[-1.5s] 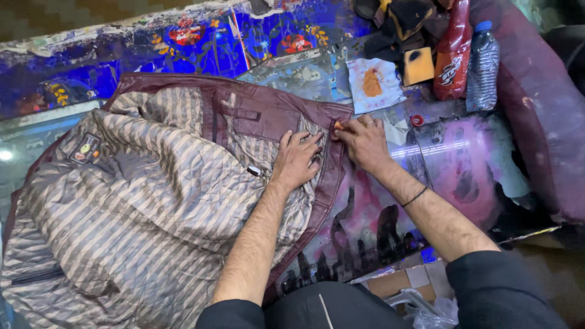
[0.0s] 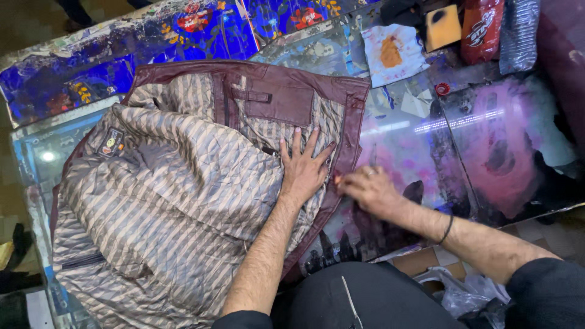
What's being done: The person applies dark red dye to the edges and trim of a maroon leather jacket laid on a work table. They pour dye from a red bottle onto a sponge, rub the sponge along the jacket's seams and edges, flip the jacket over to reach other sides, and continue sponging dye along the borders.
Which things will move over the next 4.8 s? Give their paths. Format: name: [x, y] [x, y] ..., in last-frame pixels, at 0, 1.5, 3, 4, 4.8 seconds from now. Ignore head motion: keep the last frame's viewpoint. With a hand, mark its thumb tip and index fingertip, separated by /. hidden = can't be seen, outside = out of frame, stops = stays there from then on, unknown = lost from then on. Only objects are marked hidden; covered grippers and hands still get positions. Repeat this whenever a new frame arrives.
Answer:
dye-stained sponge: [339, 182] [344, 109] [328, 126] [323, 152] [330, 146]
left hand: [325, 168]/[332, 145] [320, 147]/[328, 125] [303, 165]/[312, 146] [301, 178]/[311, 152] [301, 178]/[310, 155]
right hand: [353, 186]/[339, 179] [357, 122]/[340, 119] [330, 138]/[321, 130] [336, 162]/[321, 156] [338, 156]/[322, 149]

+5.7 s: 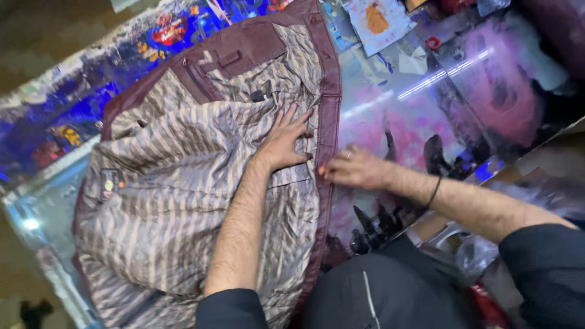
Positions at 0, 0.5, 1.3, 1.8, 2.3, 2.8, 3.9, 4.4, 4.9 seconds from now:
dye-stained sponge: [323, 171] [328, 111] [323, 120] [462, 113] [536, 99] [517, 107] [528, 105] [527, 108] [534, 106]
red dye bottle: [457, 5] [457, 5] [457, 5] [457, 5] outside outside [427, 84] [428, 77] [429, 71]
left hand: [309, 161]/[311, 137] [318, 162]/[318, 139] [316, 156]/[324, 130] [302, 111]/[298, 99] outside outside [447, 83]/[440, 58] [446, 83]/[443, 51] [454, 73]/[446, 49]
right hand: [339, 182]/[322, 178] [335, 117]/[323, 113] [328, 129]/[318, 124] [458, 124]/[474, 102] [528, 105]/[561, 79] [509, 117]/[541, 97] [517, 113]/[553, 92] [514, 115]/[551, 94] [518, 113]/[555, 93]

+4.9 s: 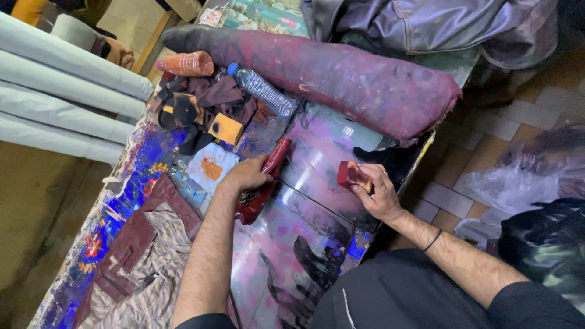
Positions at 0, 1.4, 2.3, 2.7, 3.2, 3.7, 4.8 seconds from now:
red dye bottle: [262, 183] [264, 180] [265, 181] [265, 181] [264, 181] [266, 181] [247, 142]
left hand: [278, 178]/[272, 153] [281, 178]/[280, 151] [282, 178]/[282, 151] [282, 178]/[281, 153] [282, 179]/[281, 152] [282, 179]/[281, 154] [257, 133]/[247, 119]
right hand: [348, 183]/[358, 161] [348, 185]/[357, 164] [347, 185]/[357, 165] [347, 186]/[356, 165] [347, 186]/[356, 165] [347, 187]/[356, 165] [355, 156]/[347, 154]

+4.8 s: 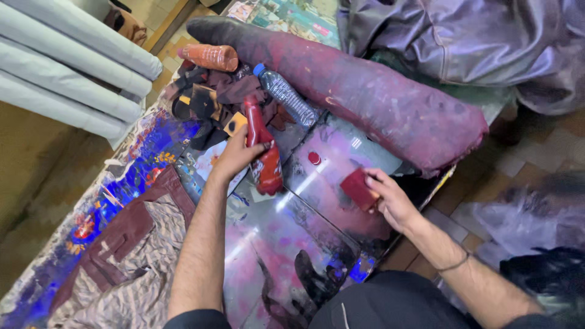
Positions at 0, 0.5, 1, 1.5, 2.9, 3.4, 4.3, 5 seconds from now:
maroon leather jacket with striped lining: [128, 265] [128, 265] [128, 265] outside [169, 313] stops
dye-stained sponge: [361, 189] [336, 163] [355, 181] [355, 178] [201, 257] [195, 244] [209, 268] [209, 270]
red dye bottle: [262, 148] [252, 102] [243, 106] stops
left hand: [275, 142]/[266, 124] [254, 83]/[218, 87] [261, 186]/[237, 173] outside [204, 292]/[202, 272] [211, 278]/[199, 253] [209, 271]/[200, 242] [207, 271]/[199, 241]
right hand: [370, 178]/[360, 174] [339, 175]/[333, 164] [360, 191]/[353, 182] [367, 184]/[360, 181] [203, 262]/[194, 261] [197, 247]/[189, 246] [217, 271]/[201, 269] [221, 270]/[202, 274]

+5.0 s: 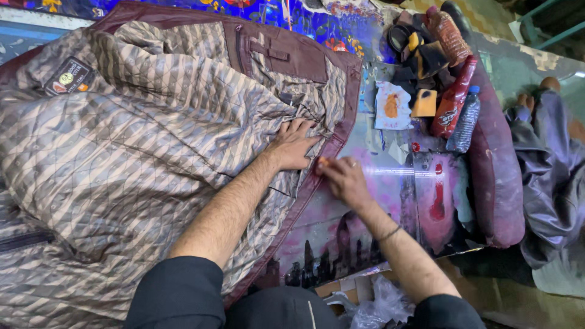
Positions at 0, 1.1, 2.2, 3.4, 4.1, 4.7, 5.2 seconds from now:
maroon leather jacket with striped lining: [155, 146] [155, 146] [155, 146] [155, 146] [195, 96] [207, 129] [190, 146]
dye-stained sponge: [321, 165] [336, 140] [308, 182] [431, 216] [433, 211] [431, 245] [336, 240]
left hand: [307, 162]/[324, 136] [309, 158]/[327, 140] [277, 196]/[290, 181] [275, 171]/[282, 154] [295, 74]/[299, 55] [311, 72]/[321, 39] [269, 193]/[280, 180]
right hand: [328, 175]/[316, 162] [335, 143]/[332, 131] [309, 198]/[302, 186] [423, 217]/[431, 210] [431, 219]/[431, 213] [429, 241]/[439, 238] [345, 244]/[347, 231]

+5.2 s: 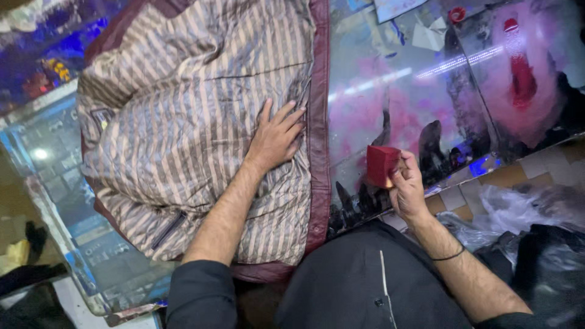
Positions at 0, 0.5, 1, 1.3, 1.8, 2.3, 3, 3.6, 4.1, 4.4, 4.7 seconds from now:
dye-stained sponge: [383, 165] [354, 103] [317, 94] [318, 64] [318, 140] [312, 103] [316, 88] [316, 108] [312, 163] [315, 175] [316, 170]
left hand: [295, 143]/[300, 127] [304, 136]/[301, 120] [305, 138]/[302, 117] [302, 137]/[300, 116] [301, 137]/[299, 111] [302, 140]/[298, 111] [308, 134]/[301, 108] [304, 172]/[304, 125] stops
right hand: [393, 166]/[395, 151] [352, 120]/[348, 108] [325, 102]/[308, 95] [318, 82]/[310, 75] [332, 140]/[314, 135] [326, 111]/[307, 107] [323, 101]/[315, 95] [323, 123]/[314, 118] [322, 163]/[311, 159] [322, 170]/[312, 166] [326, 173]/[316, 169]

